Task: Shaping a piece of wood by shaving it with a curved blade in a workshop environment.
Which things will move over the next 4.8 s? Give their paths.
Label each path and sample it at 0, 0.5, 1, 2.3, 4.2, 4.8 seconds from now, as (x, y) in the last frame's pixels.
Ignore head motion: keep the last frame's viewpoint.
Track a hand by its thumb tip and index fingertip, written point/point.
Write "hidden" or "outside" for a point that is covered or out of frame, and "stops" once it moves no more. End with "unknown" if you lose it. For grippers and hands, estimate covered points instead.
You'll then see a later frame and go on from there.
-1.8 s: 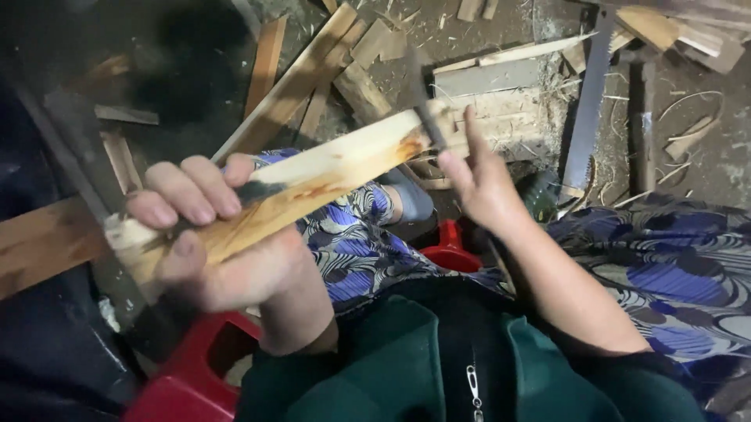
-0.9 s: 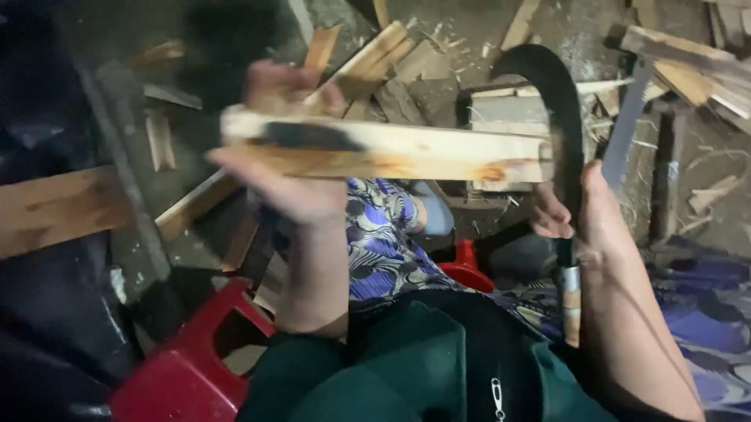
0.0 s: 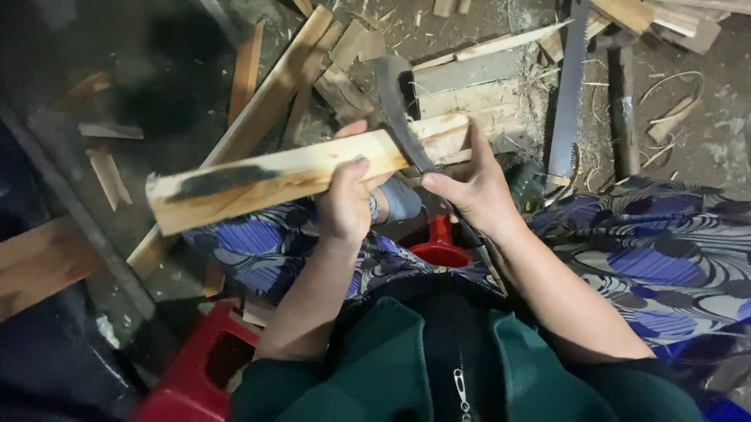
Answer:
pale wooden plank with dark patch: (323, 166) (279, 190) (283, 197) (341, 218) (65, 52) (242, 140)
curved billhook knife: (422, 164) (477, 141) (456, 152) (448, 166) hidden (472, 130)
left hand: (365, 157)/(358, 124) (329, 174)/(325, 136) (335, 184)/(329, 146) (389, 172)/(381, 148) (112, 87)/(107, 84) (302, 133)/(295, 98)
right hand: (423, 176)/(467, 124) (479, 157)/(472, 114) (462, 168)/(450, 138) (445, 193)/(440, 147) (726, 112)/(699, 149) (476, 155)/(458, 116)

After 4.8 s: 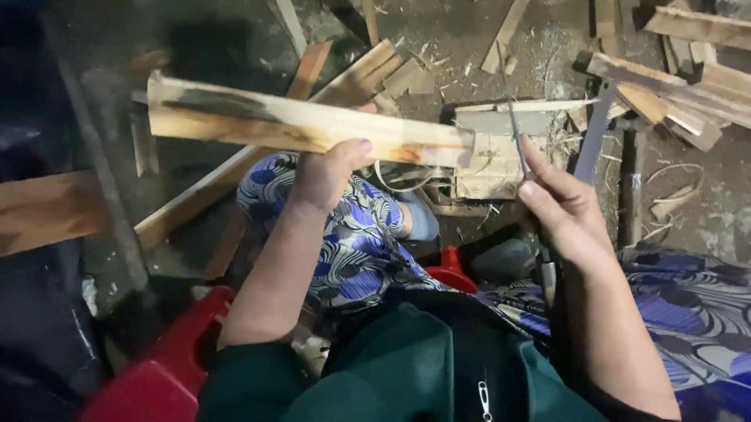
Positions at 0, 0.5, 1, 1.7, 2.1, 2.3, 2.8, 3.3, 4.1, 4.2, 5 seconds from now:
pale wooden plank with dark patch: (317, 129) (336, 149) (338, 160) (415, 155) (465, 172) (486, 165) (416, 194) (391, 224) (397, 276) (392, 264) (392, 232)
curved billhook knife: (522, 164) (503, 173) (502, 172) (526, 188) (532, 194) (571, 183) (547, 181) (484, 196) (504, 190) (503, 192) (552, 190)
left hand: (373, 135)/(369, 105) (387, 164)/(390, 126) (406, 166)/(402, 130) (462, 193)/(452, 167) (488, 210)/(484, 196) (489, 197)/(480, 154) (432, 190)/(425, 184) (410, 210)/(402, 213) (415, 296)/(402, 263) (415, 285)/(401, 256) (415, 250)/(389, 227)
right hand: (523, 185)/(510, 150) (509, 186)/(500, 158) (500, 185)/(503, 153) (532, 208)/(530, 161) (531, 243)/(575, 152) (555, 225)/(637, 132) (530, 219)/(565, 141) (481, 230)/(527, 150) (489, 213)/(502, 168) (488, 217)/(506, 157) (539, 202)/(550, 146)

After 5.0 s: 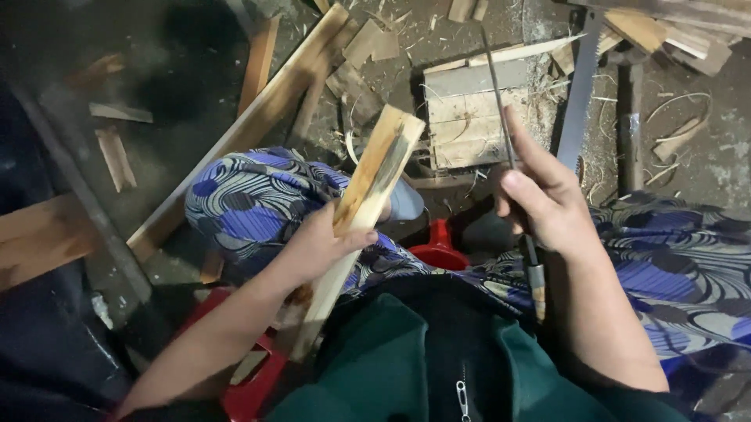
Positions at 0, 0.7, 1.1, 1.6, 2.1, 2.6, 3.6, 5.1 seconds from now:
pale wooden plank with dark patch: (356, 225) (375, 211) (388, 191) (397, 171) (334, 114) (351, 138) (400, 141) (401, 145)
curved billhook knife: (512, 162) (414, 201) (402, 214) (425, 223) (604, 172) (487, 180) (419, 178) (389, 203)
left hand: (378, 242)/(355, 218) (397, 236)/(371, 207) (399, 221)/(383, 193) (401, 212)/(394, 174) (348, 129)/(339, 113) (322, 120)/(356, 106) (345, 154)/(363, 129) (351, 168)/(356, 154)
right hand: (498, 177)/(505, 111) (410, 231)/(409, 171) (411, 249)/(397, 189) (440, 262)/(416, 205) (598, 228)/(572, 206) (484, 206)/(491, 137) (419, 208)/(424, 201) (405, 209)/(416, 210)

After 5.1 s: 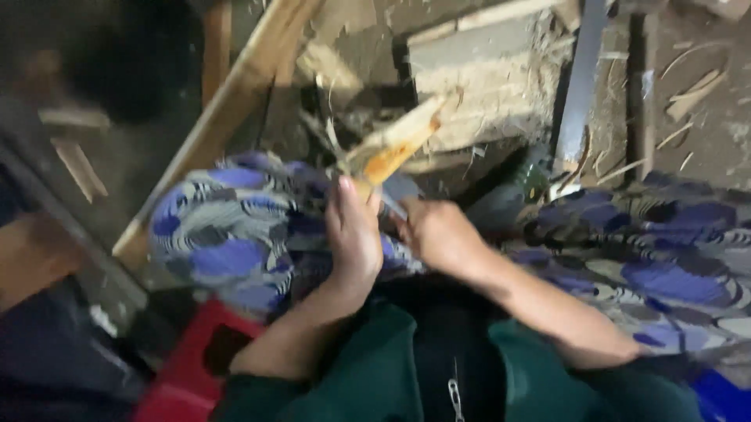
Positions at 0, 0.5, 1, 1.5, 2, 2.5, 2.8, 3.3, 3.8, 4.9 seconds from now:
pale wooden plank with dark patch: (394, 141) (391, 145) (395, 144) (402, 145) (406, 145) (405, 147) (408, 146) (405, 146) (402, 148) (408, 101)
curved billhook knife: (387, 202) (390, 193) (403, 172) (375, 210) (379, 199) (424, 173) (479, 145) (402, 181) (440, 148) (479, 131)
left hand: (341, 175)/(345, 154) (345, 176)/(353, 154) (347, 176)/(345, 149) (348, 198)/(342, 165) (355, 197)/(350, 160) (370, 196)/(363, 152) (368, 195)/(362, 152) (371, 198)/(366, 162) (373, 195)/(360, 150) (436, 143)/(393, 112)
right hand: (405, 207)/(417, 207) (399, 208)/(404, 202) (399, 197)/(404, 177) (397, 246)/(387, 172) (390, 223)/(375, 180) (446, 214)/(426, 156) (476, 173)/(472, 114) (407, 202)/(413, 143) (438, 159)/(437, 129) (475, 151)/(476, 119)

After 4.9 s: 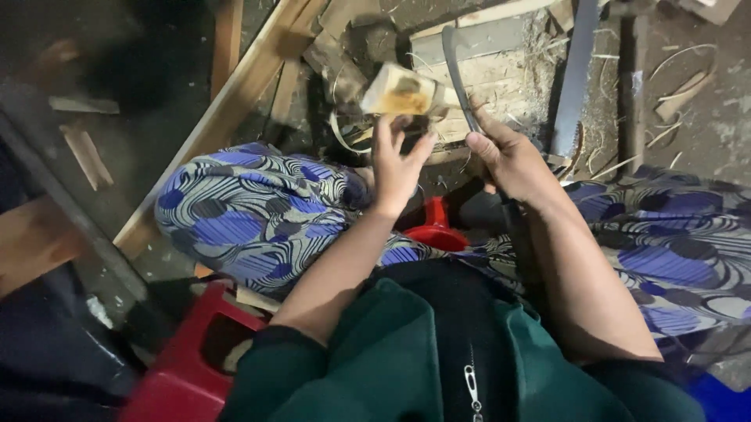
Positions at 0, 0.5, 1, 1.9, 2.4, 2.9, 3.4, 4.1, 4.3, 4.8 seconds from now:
pale wooden plank with dark patch: (405, 94) (394, 117) (313, 133) (317, 177) (328, 177) (302, 184) (255, 162) (321, 157) (351, 159) (324, 176)
curved billhook knife: (472, 121) (490, 118) (498, 170) (431, 161) (462, 142) (472, 136) (500, 145) (391, 194) (395, 187) (447, 155)
left hand: (431, 135)/(390, 104) (416, 113)/(399, 81) (309, 139)/(300, 100) (312, 189)/(293, 133) (316, 196)/(300, 141) (305, 191)/(284, 140) (288, 160)/(272, 120) (343, 155)/(321, 123) (356, 160)/(335, 131) (344, 177)/(323, 139)
right hand: (467, 139)/(469, 110) (486, 141)/(489, 114) (506, 208)/(505, 154) (435, 197)/(456, 144) (457, 168)/(516, 99) (473, 160)/(469, 113) (501, 166)/(497, 104) (410, 223)/(437, 132) (406, 218)/(442, 123) (447, 185)/(488, 109)

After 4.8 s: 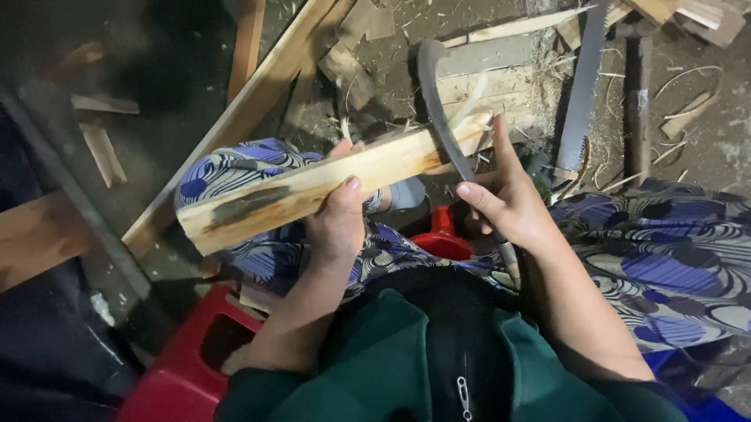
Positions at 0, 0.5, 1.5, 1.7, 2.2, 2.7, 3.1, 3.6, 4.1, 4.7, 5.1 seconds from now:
pale wooden plank with dark patch: (340, 179) (297, 201) (389, 182) (382, 189) (325, 227) (392, 180) (384, 194) (346, 227) (383, 202) (350, 233) (315, 123)
curved billhook knife: (460, 164) (496, 141) (415, 203) (420, 199) (488, 149) (379, 238) (380, 229) (483, 153) (380, 228) (427, 192) (499, 177)
left hand: (360, 181)/(341, 144) (287, 207)/(267, 166) (393, 115)/(404, 117) (386, 145)/(397, 154) (330, 178)/(346, 181) (413, 147)/(410, 145) (389, 163)/(396, 165) (350, 195)/(360, 193) (381, 190)/(399, 188) (363, 184)/(398, 211) (287, 101)/(299, 78)
right hand: (459, 193)/(500, 121) (488, 162)/(493, 114) (431, 245)/(453, 151) (432, 235)/(457, 138) (496, 166)/(501, 112) (409, 273)/(416, 184) (407, 270)/(422, 177) (476, 172)/(478, 121) (403, 269)/(424, 182) (437, 236)/(449, 156) (497, 216)/(507, 156)

